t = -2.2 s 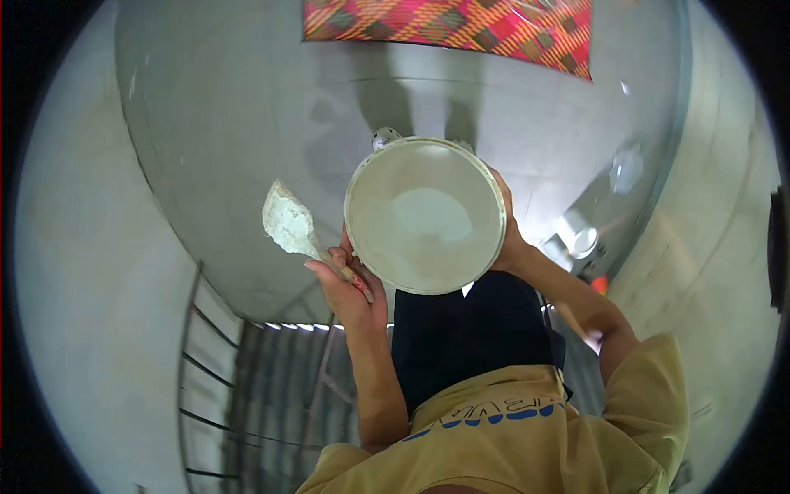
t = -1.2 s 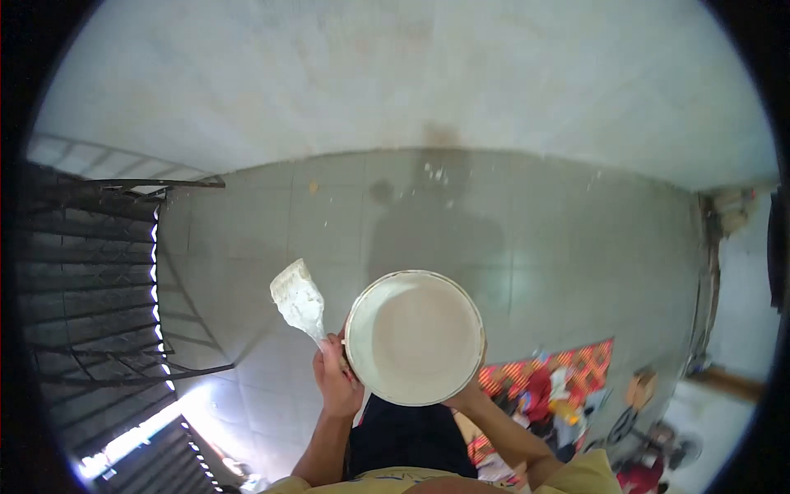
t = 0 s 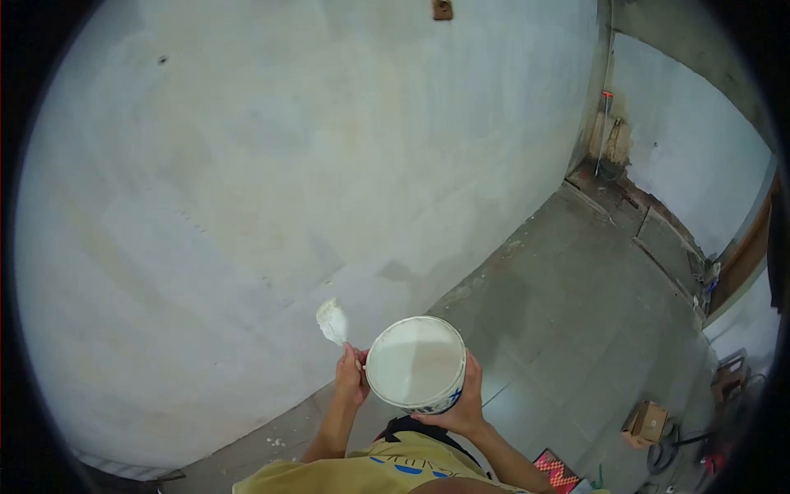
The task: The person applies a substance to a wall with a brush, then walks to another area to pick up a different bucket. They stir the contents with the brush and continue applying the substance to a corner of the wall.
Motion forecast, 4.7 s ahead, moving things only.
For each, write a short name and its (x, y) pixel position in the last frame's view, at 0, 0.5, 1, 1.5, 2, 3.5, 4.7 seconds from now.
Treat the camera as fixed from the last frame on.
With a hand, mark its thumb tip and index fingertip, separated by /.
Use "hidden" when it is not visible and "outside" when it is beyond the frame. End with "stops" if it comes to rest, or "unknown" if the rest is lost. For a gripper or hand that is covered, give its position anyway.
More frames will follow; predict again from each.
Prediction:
white paint bucket: (417, 364) (576, 203) (641, 187) (662, 180) (674, 161) (630, 130) (596, 138)
white paint-covered brush: (334, 326) (523, 188) (596, 173) (633, 166) (654, 163) (618, 123) (591, 140)
round tap handle: hidden hidden hidden hidden hidden (620, 107) (601, 116)
left hand: (351, 311)/(367, 326) (527, 198)/(539, 210) (626, 194)/(625, 198) (653, 180)/(651, 181) (656, 165)/(657, 171) (624, 129)/(621, 129) (599, 141)/(598, 142)
right hand: (425, 374)/(469, 312) (577, 232)/(603, 202) (644, 206)/(658, 186) (663, 192)/(669, 179) (676, 172)/(682, 161) (636, 136)/(636, 126) (600, 124)/(599, 124)

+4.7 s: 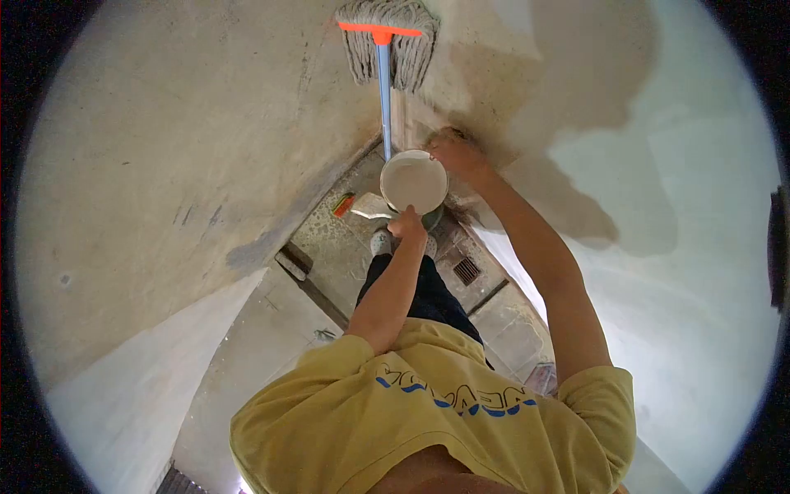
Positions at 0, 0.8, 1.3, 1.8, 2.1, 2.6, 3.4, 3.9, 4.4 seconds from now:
white paint bucket: (413, 183) (405, 184) (409, 183) (407, 184) (407, 181) (405, 195) (390, 227) stops
white paint-covered brush: (374, 207) (366, 208) (366, 209) (363, 206) (365, 206) (362, 213) (382, 243) (389, 208) (391, 207)
left hand: (412, 208)/(409, 209) (405, 206)/(396, 207) (403, 204)/(399, 210) (399, 203)/(395, 209) (403, 204)/(393, 209) (399, 216)/(392, 218) (366, 279)/(359, 284) (398, 226)/(395, 223) (400, 230)/(398, 224)
right hand: (440, 154)/(437, 150) (439, 160)/(450, 143) (451, 183)/(461, 167) (437, 150)/(440, 131) (435, 157)/(437, 152) (441, 187)/(457, 170) (426, 234)/(421, 218) (425, 240)/(418, 225) (425, 238)/(420, 225)

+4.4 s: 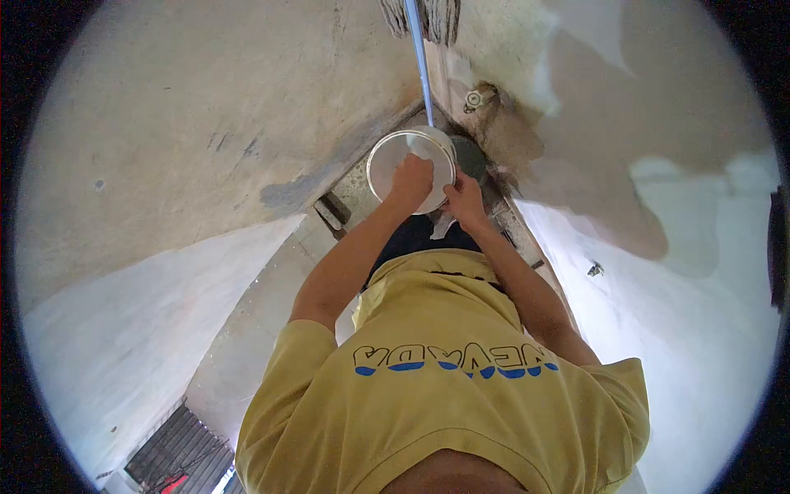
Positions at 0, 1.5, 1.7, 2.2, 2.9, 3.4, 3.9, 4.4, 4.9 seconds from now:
white paint bucket: (411, 169) (415, 176) (418, 175) (420, 174) (421, 174) (419, 176) (416, 179) (420, 181) (447, 210)
white paint-covered brush: (416, 149) (425, 159) (433, 189) (418, 159) (425, 153) (434, 163) (435, 165) (430, 161) (454, 227)
white paint-covered brush: (443, 225) (443, 228) (443, 228) (443, 228) (443, 228) (443, 229) (442, 231) (442, 232) (482, 244)
left hand: (423, 173)/(422, 168) (425, 182)/(424, 173) (420, 191)/(421, 182) (414, 173)/(411, 175) (425, 168)/(424, 163) (425, 189)/(427, 181) (420, 177)/(419, 177) (430, 184)/(431, 178) (443, 215)/(443, 210)
right hand: (448, 184)/(445, 172) (448, 191)/(444, 177) (449, 191)/(446, 178) (450, 189)/(447, 182) (450, 192)/(447, 182) (450, 192)/(445, 183) (446, 194)/(444, 184) (450, 198)/(447, 189) (461, 241)/(464, 229)

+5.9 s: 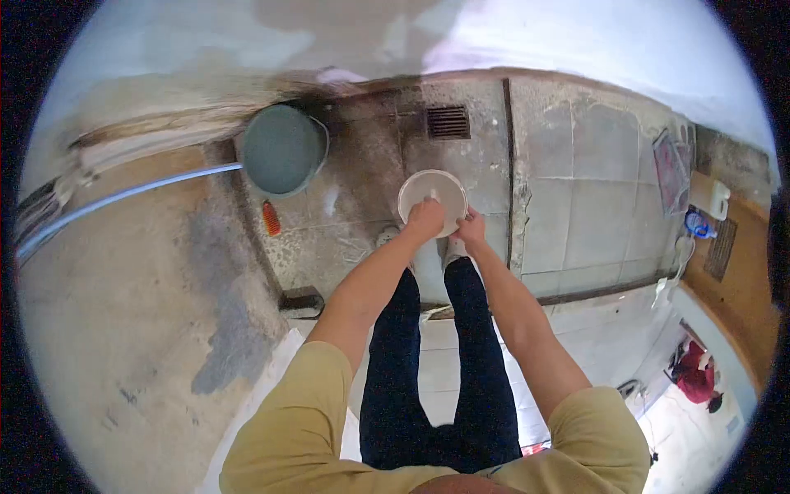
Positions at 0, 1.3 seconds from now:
white paint-covered brush: (433, 195) (445, 208)
right hand: (457, 217)/(459, 200) (466, 457)/(454, 454)

